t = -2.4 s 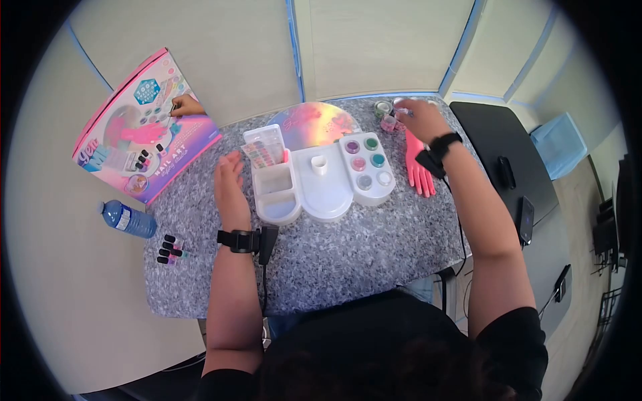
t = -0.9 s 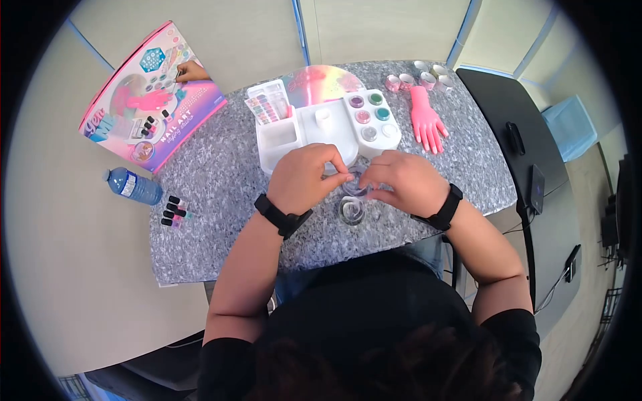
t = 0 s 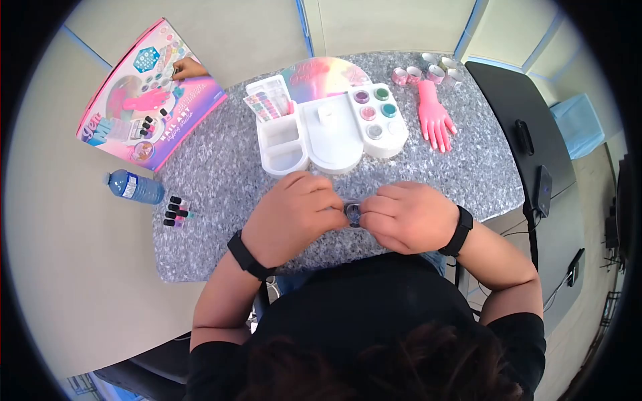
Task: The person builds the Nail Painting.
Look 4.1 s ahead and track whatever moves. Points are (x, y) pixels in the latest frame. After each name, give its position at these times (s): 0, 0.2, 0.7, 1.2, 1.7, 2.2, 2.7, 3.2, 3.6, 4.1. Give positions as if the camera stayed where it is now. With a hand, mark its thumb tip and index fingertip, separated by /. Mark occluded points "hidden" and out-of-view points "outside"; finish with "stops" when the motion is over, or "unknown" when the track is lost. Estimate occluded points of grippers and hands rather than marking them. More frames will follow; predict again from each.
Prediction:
blue nail foil roll: (428, 60) (428, 60) (428, 60) (428, 60) (428, 60) (401, 57) (391, 205) (361, 241) (339, 222) (342, 218)
yellow patterned nail foil roll: (446, 64) (446, 64) (446, 64) (446, 64) (430, 56) (410, 47) (393, 177) stops
left hand: (333, 225)/(338, 222) (323, 223)/(329, 220) (333, 223)/(336, 221) (329, 227)/(337, 214) (312, 229)/(315, 216) (309, 225)/(311, 214) (338, 240)/(341, 233) (352, 237)/(353, 226) (314, 219)/(314, 216) (317, 227)/(309, 200)
right hand: (380, 228)/(371, 220) (378, 227)/(369, 218) (385, 228)/(378, 215) (413, 150)/(409, 132) (431, 56)/(435, 56) (422, 62)/(407, 58) (414, 203)/(397, 200) (388, 249)/(382, 239) (390, 227)/(381, 220) (388, 208)/(379, 200)

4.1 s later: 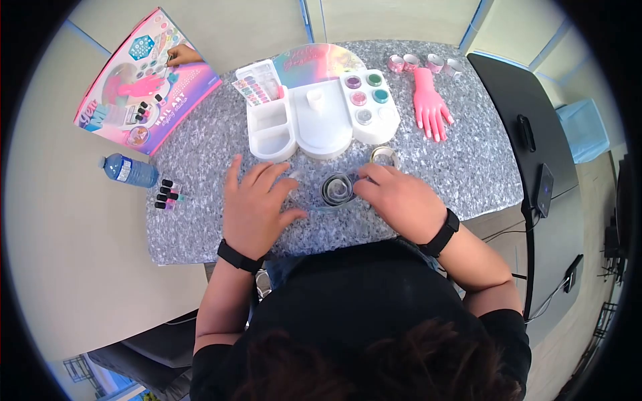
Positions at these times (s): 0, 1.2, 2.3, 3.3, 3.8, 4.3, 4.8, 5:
dark patterned nail foil roll: (337, 189) (337, 189) (337, 189) (337, 189) (325, 216) (319, 184) hidden hidden
blue nail foil roll: (326, 204) (321, 187) hidden hidden hidden hidden hidden hidden
yellow patterned nail foil roll: (383, 158) (382, 161) (322, 191) (323, 216) (326, 216) (320, 184) (261, 108) (253, 116)
left hand: (301, 212)/(293, 184) (317, 214)/(314, 165) (302, 211)/(296, 204) (297, 232)/(299, 226) (307, 228)/(303, 211) (305, 198)/(303, 185) (247, 126)/(243, 113) (241, 126)/(237, 114)
right hand: (374, 196)/(364, 186) (386, 183)/(385, 160) (351, 210)/(352, 199) (352, 236)/(353, 227) (347, 231)/(336, 214) (332, 197)/(322, 172) (265, 114)/(261, 87) (260, 122)/(255, 97)

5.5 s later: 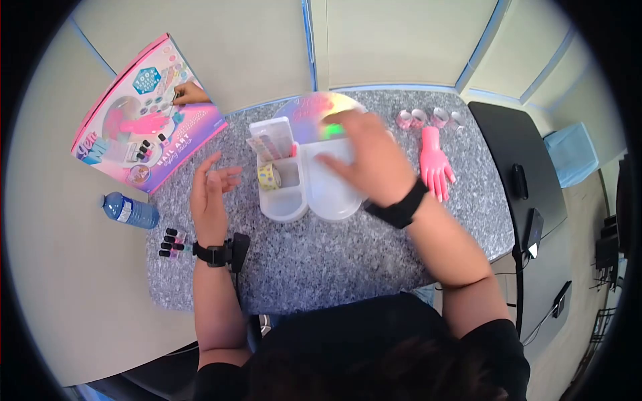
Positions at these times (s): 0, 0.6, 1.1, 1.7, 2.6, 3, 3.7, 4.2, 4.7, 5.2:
pink nail foil roll: (404, 119) (402, 119) (353, 184) (341, 257) stops
pale pink nail foil roll: (418, 118) (396, 143) (362, 181) (344, 229) (333, 259) (340, 253) (341, 254) (341, 254) hidden hidden
purple patterned nail foil roll: (439, 117) (439, 117) (439, 117) (439, 117) (439, 117) (439, 117) (445, 119) (374, 236) (340, 263) (341, 255)
white translucent nail foil roll: (456, 120) (456, 120) (456, 120) (456, 120) (456, 120) (456, 120) (423, 174) (380, 234) (392, 222) (392, 222)
left hand: (212, 168)/(218, 152) (205, 169)/(220, 152) (210, 180)/(248, 162) (330, 242)/(336, 224) (318, 261)/(323, 258) (325, 262)/(329, 253) (315, 233)/(319, 226) (316, 237)/(320, 226) (332, 268)/(341, 245) (328, 273)/(329, 261)
right hand: (326, 153)/(332, 122) (413, 119)/(409, 117) (382, 181)/(378, 179) (355, 243)/(359, 235) (363, 268)/(357, 260) (364, 257)/(361, 250) (451, 119)/(450, 116) (399, 240)/(395, 237) (361, 274)/(358, 269) (354, 272)/(353, 264)

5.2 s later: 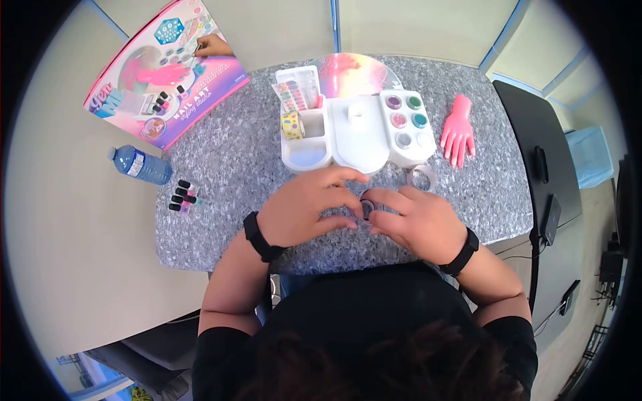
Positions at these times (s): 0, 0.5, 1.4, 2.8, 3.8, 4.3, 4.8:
purple patterned nail foil roll: (367, 208) (365, 205) (354, 197) (350, 171) (350, 185) (354, 188) (359, 190)
left hand: (351, 228)/(353, 213) (351, 244)/(352, 221) (345, 216)/(349, 185) (343, 185)/(332, 157) (344, 187)/(351, 184) (345, 190)/(349, 189) (341, 203)/(344, 196)
right hand: (379, 228)/(379, 218) (384, 227)/(375, 221) (363, 222)/(362, 190) (360, 193)/(373, 152) (365, 197)/(368, 169) (366, 201)/(373, 178) (380, 206)/(384, 188)

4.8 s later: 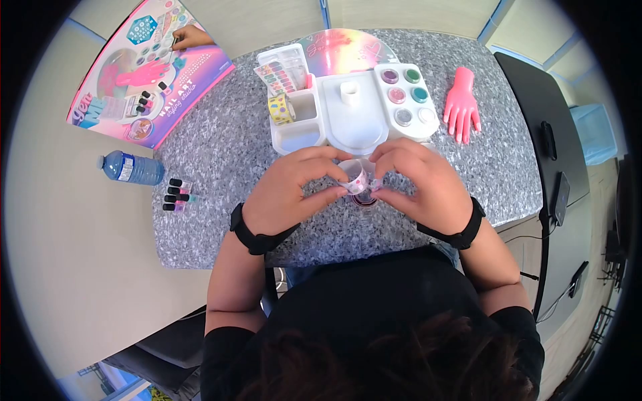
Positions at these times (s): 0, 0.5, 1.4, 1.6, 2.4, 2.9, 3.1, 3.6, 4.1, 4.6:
purple patterned nail foil roll: (356, 176) (344, 196) (358, 201) (362, 195) (358, 219) (372, 215) (372, 214) (382, 205) (369, 201) (365, 198)
left hand: (338, 190)/(341, 182) (312, 187)/(323, 188) (347, 213)/(345, 200) (342, 205)/(341, 194) (321, 194)/(327, 197) (351, 217)/(353, 194) (350, 219)/(353, 192) (355, 223)/(359, 209) (357, 219)/(352, 202) (354, 219)/(353, 205)
right hand: (382, 192)/(384, 172) (391, 209)/(388, 196) (375, 216)/(376, 202) (384, 218)/(387, 203) (396, 213)/(389, 210) (389, 204)/(376, 199) (390, 208)/(378, 201) (403, 207)/(405, 201) (383, 198)/(379, 181) (378, 203)/(378, 179)

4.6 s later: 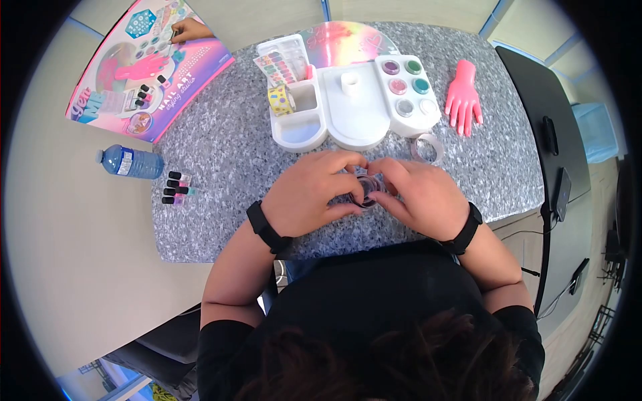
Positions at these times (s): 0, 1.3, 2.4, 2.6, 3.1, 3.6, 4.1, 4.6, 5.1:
pink nail foil roll: (366, 189) (365, 182) (365, 182) (364, 182) (361, 190) (351, 181) hidden hidden hidden
purple patterned nail foil roll: (366, 189) (365, 182) (365, 182) (364, 182) (361, 190) (351, 181) hidden hidden hidden
white translucent nail foil roll: (426, 148) (424, 149) (354, 183) (353, 184) (362, 190) (353, 183) (299, 99) (299, 98) hidden
left hand: (355, 210)/(354, 196) (363, 207)/(365, 166) (330, 205)/(330, 183) (334, 204)/(334, 171) (351, 210)/(355, 154) (349, 198)/(320, 116) (299, 157)/(196, 99) (171, 205)/(121, 183) (182, 205)/(170, 201)
right hand: (379, 194)/(379, 169) (433, 167)/(434, 156) (386, 204)/(387, 191) (382, 203)/(381, 189) (380, 205)/(365, 178) (373, 191)/(361, 158) (324, 113)/(298, 74) (310, 102)/(297, 80) (315, 124)/(293, 89)

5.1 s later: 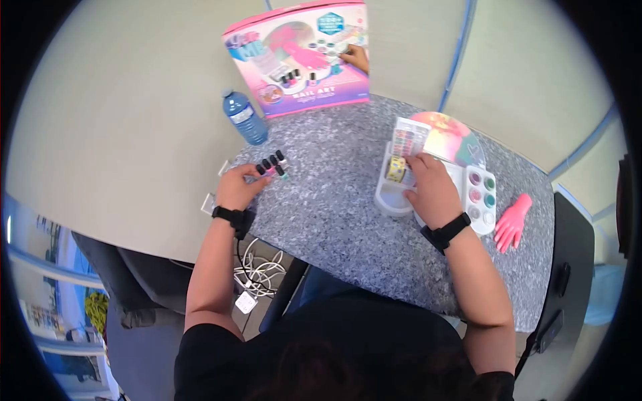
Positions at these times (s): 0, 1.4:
purple nail polish bottle: (263, 171) (388, 190)
right hand: (410, 189)/(411, 157) (390, 201)/(395, 181)

